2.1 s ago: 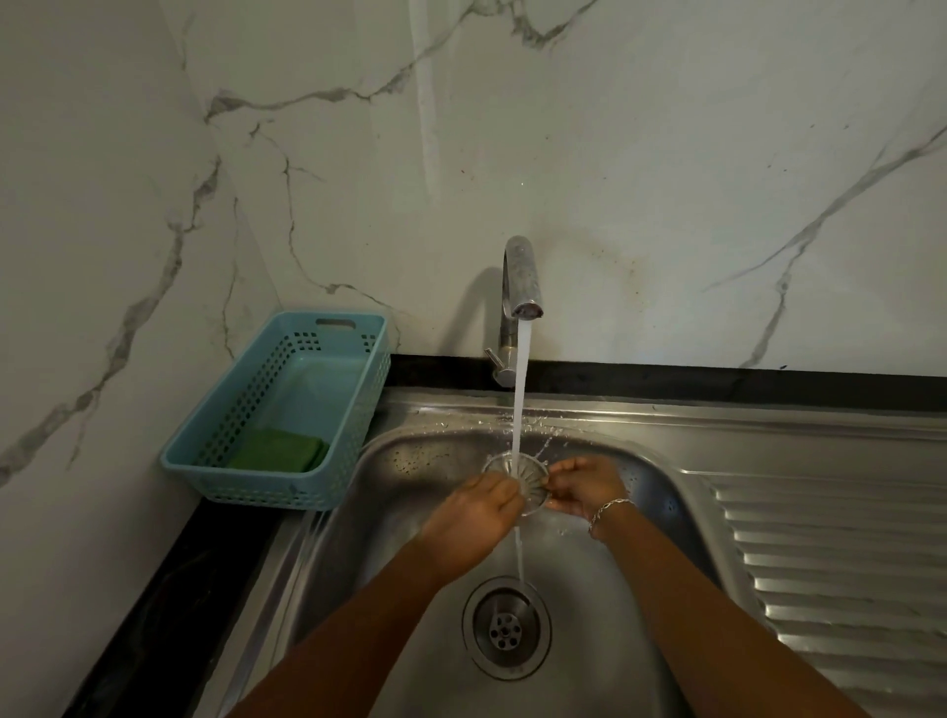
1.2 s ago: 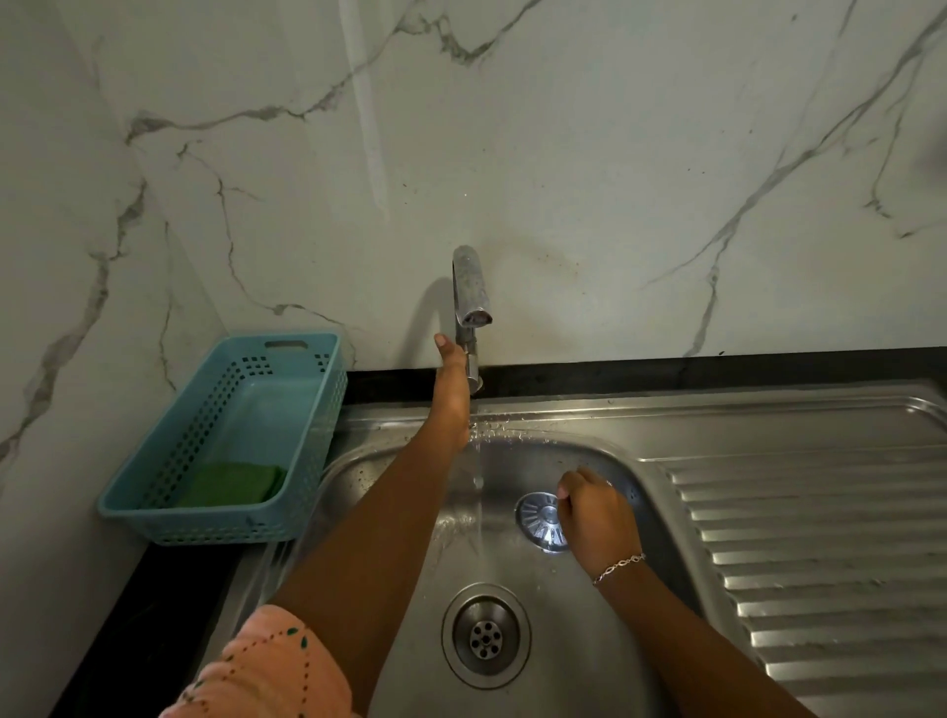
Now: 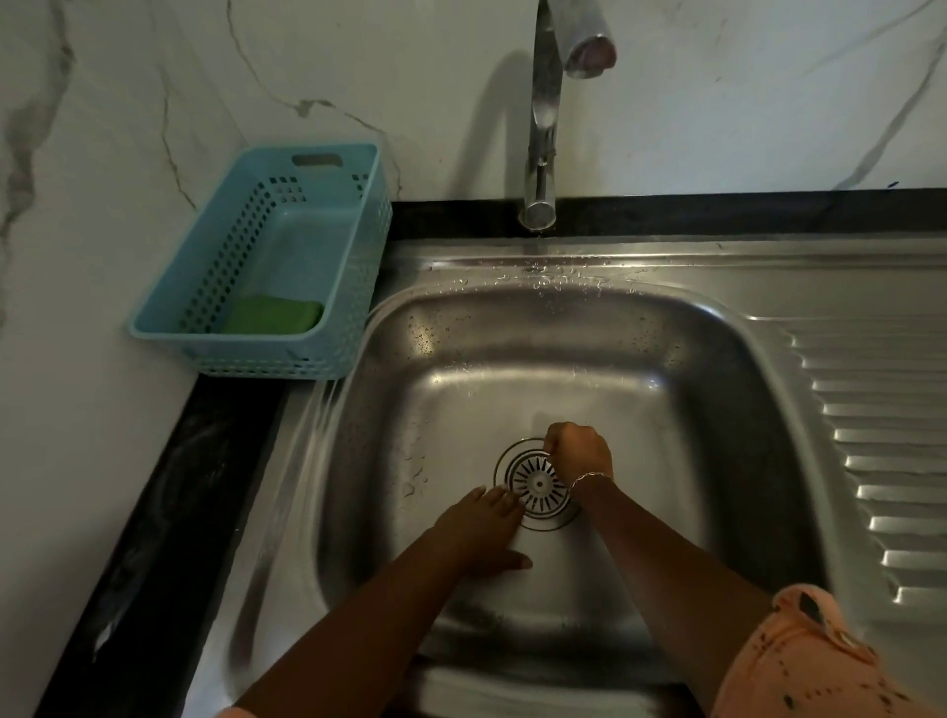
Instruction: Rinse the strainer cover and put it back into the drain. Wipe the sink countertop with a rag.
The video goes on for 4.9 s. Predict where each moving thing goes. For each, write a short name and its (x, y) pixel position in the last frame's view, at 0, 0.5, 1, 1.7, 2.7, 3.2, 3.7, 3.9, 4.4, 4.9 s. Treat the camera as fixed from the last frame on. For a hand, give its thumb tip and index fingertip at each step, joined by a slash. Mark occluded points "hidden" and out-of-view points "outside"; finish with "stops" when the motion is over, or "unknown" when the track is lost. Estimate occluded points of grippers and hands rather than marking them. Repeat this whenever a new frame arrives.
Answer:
green rag: (272, 315) (272, 315) (272, 315) (272, 315) (272, 315) (270, 310) (251, 302) (225, 294) (262, 232) (502, 414)
left hand: (527, 553)/(523, 490) (548, 564)/(539, 492) (550, 516)/(523, 429) (581, 477)/(504, 387) (279, 384)/(183, 293) (270, 388)/(171, 296) (276, 394)/(169, 290) (275, 393)/(172, 297) (290, 331)/(215, 249) (491, 403)/(468, 327)
right hand: (565, 448)/(549, 446) (559, 452)/(545, 452) (576, 436)/(560, 383) (568, 419)/(569, 347) (279, 261)/(274, 253) (292, 297)/(300, 289) (277, 277)/(284, 275) (255, 252)/(250, 247) (295, 195)/(287, 172) (500, 365)/(488, 349)

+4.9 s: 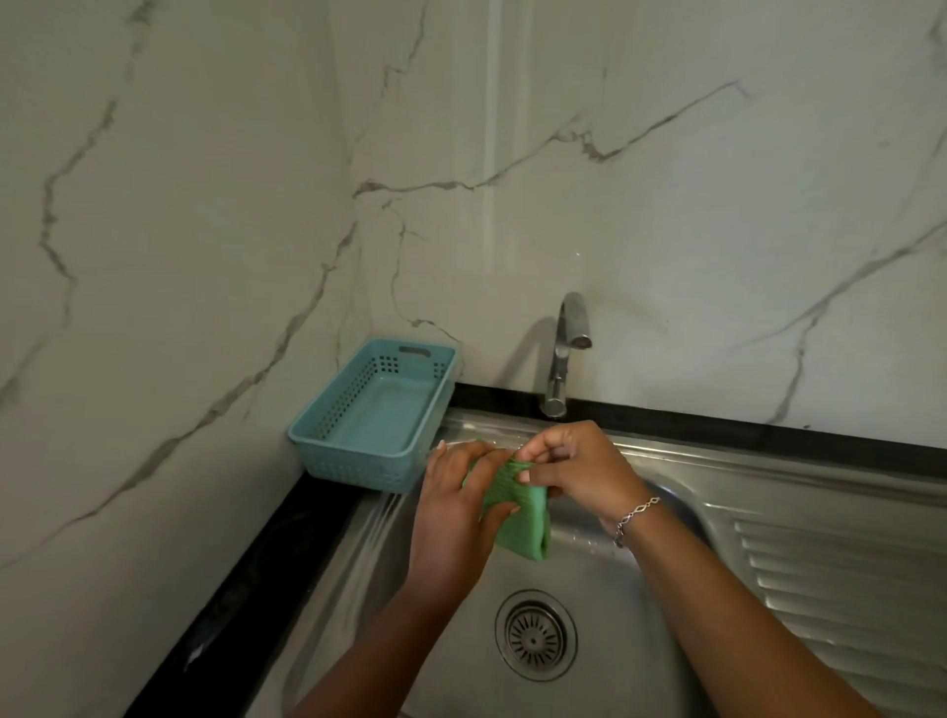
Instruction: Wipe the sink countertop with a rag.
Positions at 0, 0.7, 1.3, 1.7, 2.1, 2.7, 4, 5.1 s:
green rag: (519, 511) (645, 588) (679, 601) (772, 655) outside outside (846, 506) (702, 481)
left hand: (513, 507)/(507, 459) (627, 564)/(609, 544) (660, 576)/(651, 563) (771, 606)/(771, 584) (875, 607)/(811, 552) (899, 609)/(789, 570) (805, 587)/(747, 538) (775, 578)/(712, 532)
right hand: (521, 483)/(516, 471) (650, 564)/(637, 542) (676, 616)/(667, 564) (757, 647)/(737, 618) outside outside (791, 504)/(811, 475) (673, 501)/(679, 458)

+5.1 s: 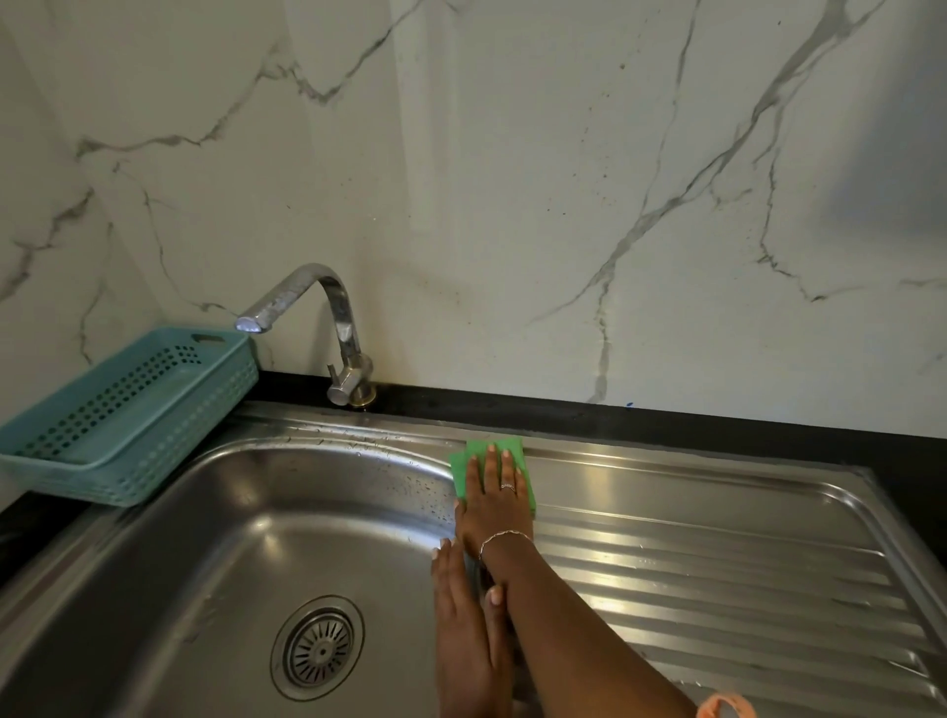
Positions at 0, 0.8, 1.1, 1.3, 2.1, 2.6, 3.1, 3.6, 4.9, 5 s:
green rag: (491, 471) (704, 495) (801, 505) (820, 507) (779, 545) (585, 528) (502, 523) (518, 530) (885, 617) (855, 619)
left hand: (489, 589)/(447, 535) (513, 596)/(483, 549) (556, 606)/(492, 568) (563, 617)/(495, 566) (517, 596)/(497, 554) (495, 584)/(481, 547) (477, 582)/(456, 538) (489, 590)/(465, 540) (487, 613)/(462, 573) (474, 610)/(453, 576)
right hand: (458, 494)/(474, 446) (680, 510)/(690, 470) (777, 518)/(788, 479) (795, 521)/(805, 483) (731, 558)/(748, 515) (550, 550)/(569, 500) (470, 556)/(478, 503) (489, 565)/(505, 507) (826, 630)/(855, 584) (802, 636)/(830, 587)

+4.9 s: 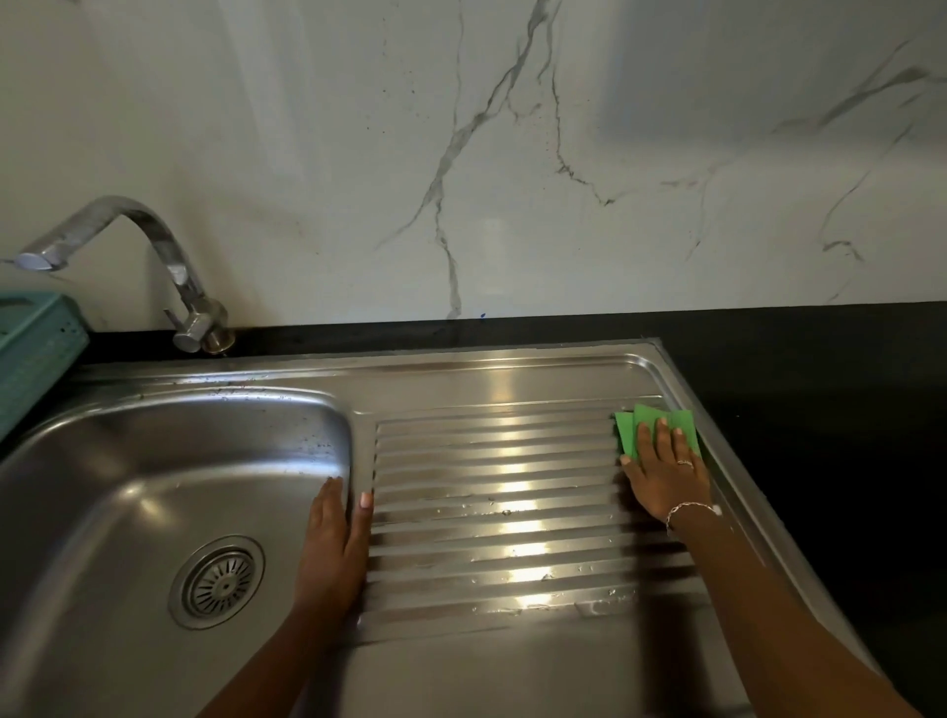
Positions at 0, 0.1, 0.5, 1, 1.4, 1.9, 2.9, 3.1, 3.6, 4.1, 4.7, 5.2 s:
green rag: (657, 437) (638, 442) (516, 463) (391, 483) (379, 495) (486, 493) (685, 483) (686, 490) (532, 517) (380, 540) (368, 535) (431, 566)
left hand: (359, 499)/(338, 477) (347, 499)/(330, 481) (331, 505)/(324, 486) (330, 513)/(327, 486) (350, 535)/(352, 498) (387, 551)/(345, 514) (384, 559)/(352, 526) (378, 555)/(362, 532) (339, 541)/(367, 562) (301, 536)/(361, 530) (304, 536)/(355, 527) (367, 565)/(341, 516)
right hand: (622, 455)/(641, 420) (605, 463)/(625, 426) (482, 486)/(506, 441) (356, 516)/(376, 464) (354, 537)/(368, 479) (465, 530)/(473, 475) (661, 508)/(675, 459) (647, 517)/(671, 471) (487, 557)/(517, 498) (335, 596)/(357, 525) (335, 570)/(339, 509) (422, 573)/(419, 513)

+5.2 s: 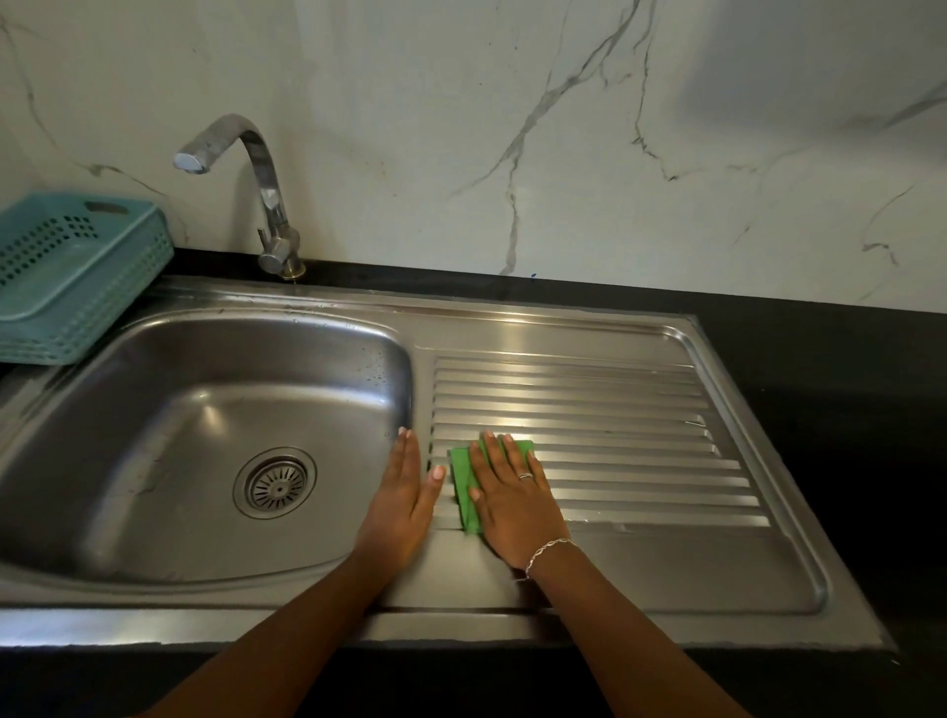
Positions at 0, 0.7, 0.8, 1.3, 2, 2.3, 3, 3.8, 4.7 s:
green rag: (487, 477) (704, 488) (723, 490) (715, 503) (506, 506) (441, 504) (499, 529) (747, 537) (658, 545)
left hand: (434, 468)/(410, 427) (437, 483)/(419, 437) (436, 480)/(419, 436) (413, 483)/(395, 463) (370, 505)/(375, 491) (381, 502)/(395, 510) (397, 525)/(378, 487) (400, 532)/(374, 502) (412, 525)/(390, 500)
right hand: (479, 481)/(479, 433) (692, 488)/(690, 444) (707, 489)/(707, 446) (693, 504)/(706, 457) (478, 508)/(495, 455) (412, 511)/(429, 457) (487, 543)/(497, 483) (733, 548)/(732, 490) (632, 572)/(640, 507)

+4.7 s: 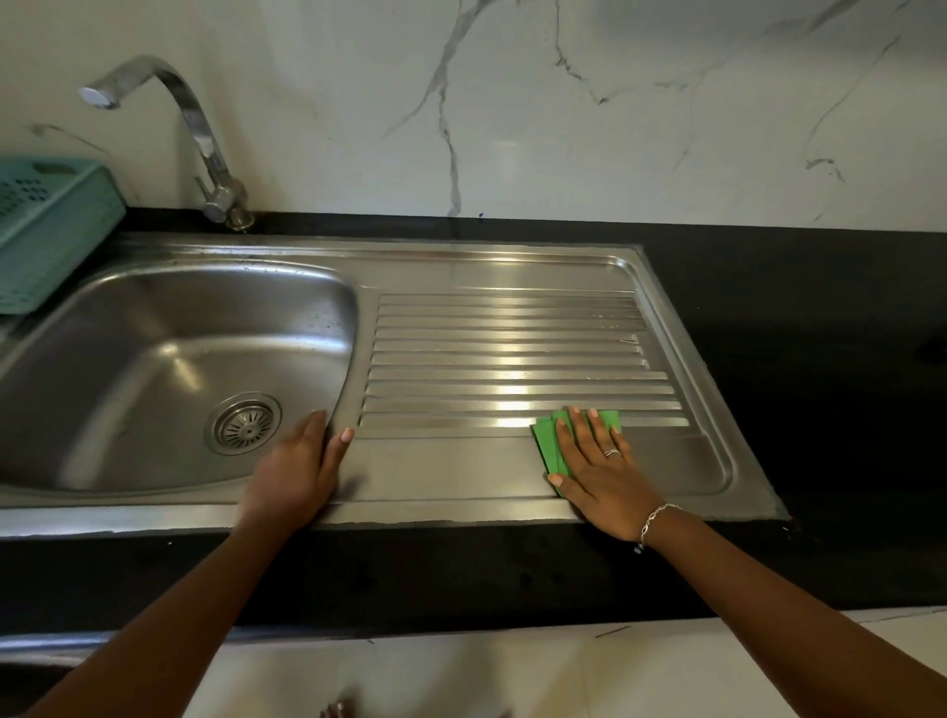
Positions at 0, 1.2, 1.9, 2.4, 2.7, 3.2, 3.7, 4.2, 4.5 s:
green rag: (574, 443) (135, 477) (98, 500) outside outside outside outside outside outside
left hand: (342, 434)/(325, 416) outside outside outside outside outside outside outside outside
right hand: (548, 467)/(560, 413) (112, 508)/(116, 461) (77, 532)/(79, 468) outside outside outside outside outside outside

